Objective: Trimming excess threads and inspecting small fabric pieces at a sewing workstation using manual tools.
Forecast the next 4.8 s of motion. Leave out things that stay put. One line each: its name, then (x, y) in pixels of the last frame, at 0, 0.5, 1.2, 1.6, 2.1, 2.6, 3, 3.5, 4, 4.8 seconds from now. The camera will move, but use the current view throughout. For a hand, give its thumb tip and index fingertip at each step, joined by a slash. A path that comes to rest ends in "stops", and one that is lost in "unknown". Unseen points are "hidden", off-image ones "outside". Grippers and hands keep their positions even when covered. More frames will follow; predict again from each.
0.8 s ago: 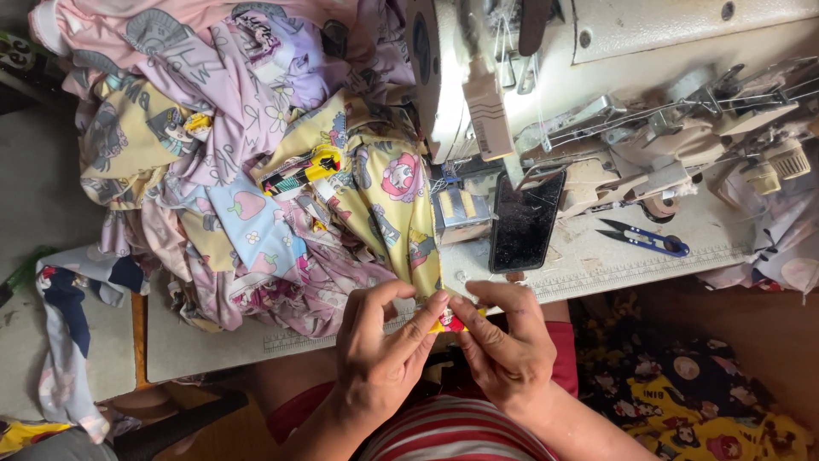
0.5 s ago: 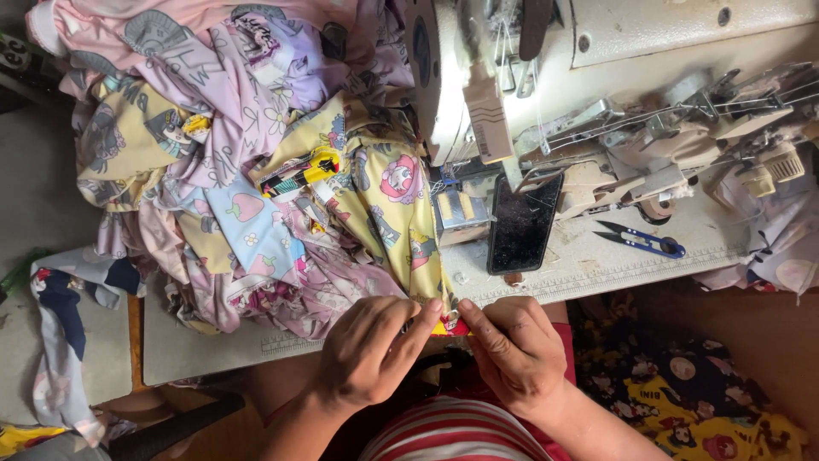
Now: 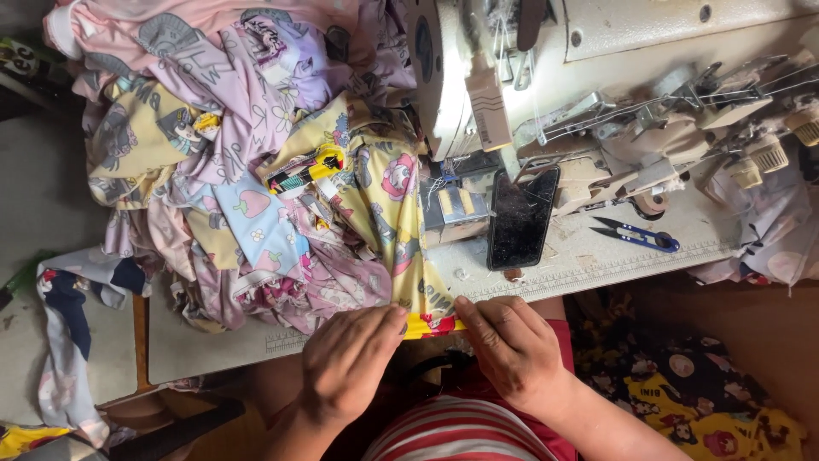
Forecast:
pale yellow cartoon-print garment with bright yellow and red trim: (397, 220) (408, 202) (428, 196) (429, 201) (428, 191) (424, 178) (392, 186) (411, 189) (361, 120) (356, 154)
left hand: (404, 321)/(400, 311) (407, 158)/(394, 175) (409, 138)/(414, 127) (411, 143)/(409, 123) (415, 140)/(412, 130) (413, 115)/(416, 110) (413, 158)/(409, 158) (412, 166)/(418, 172) (413, 168)/(411, 162) (427, 207)/(433, 209)
right hand: (465, 321)/(461, 300) (422, 233)/(413, 251) (456, 223)/(445, 258) (463, 225)/(452, 255) (453, 221)/(447, 202) (450, 213)/(446, 191) (452, 215)/(447, 190) (468, 203)/(455, 183) (433, 206)/(430, 205) (440, 245)/(437, 242)

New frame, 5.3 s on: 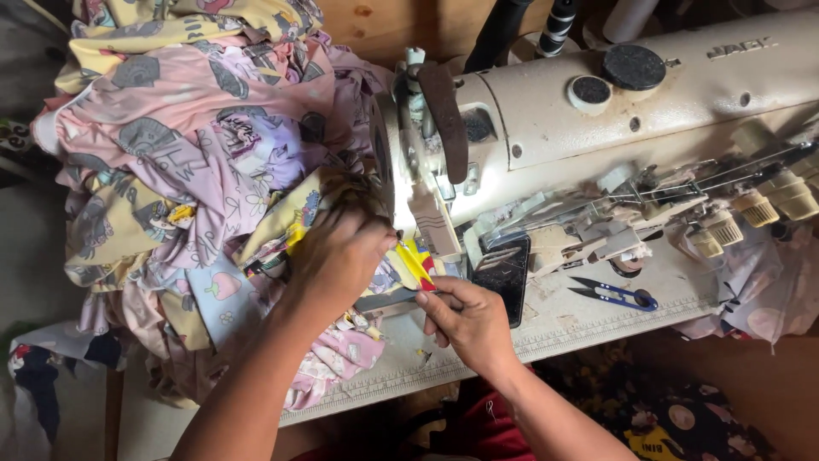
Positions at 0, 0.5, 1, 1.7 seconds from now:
pale yellow cartoon-print garment with bright yellow and red trim: (394, 262) (397, 270) (344, 231) (356, 230)
left hand: (388, 242)/(380, 239) (401, 258)/(385, 259) (415, 290)/(397, 303) (407, 298)/(406, 302)
right hand: (419, 300)/(416, 290) (427, 292)/(422, 290) (416, 309)/(410, 307) (421, 315)/(416, 303)

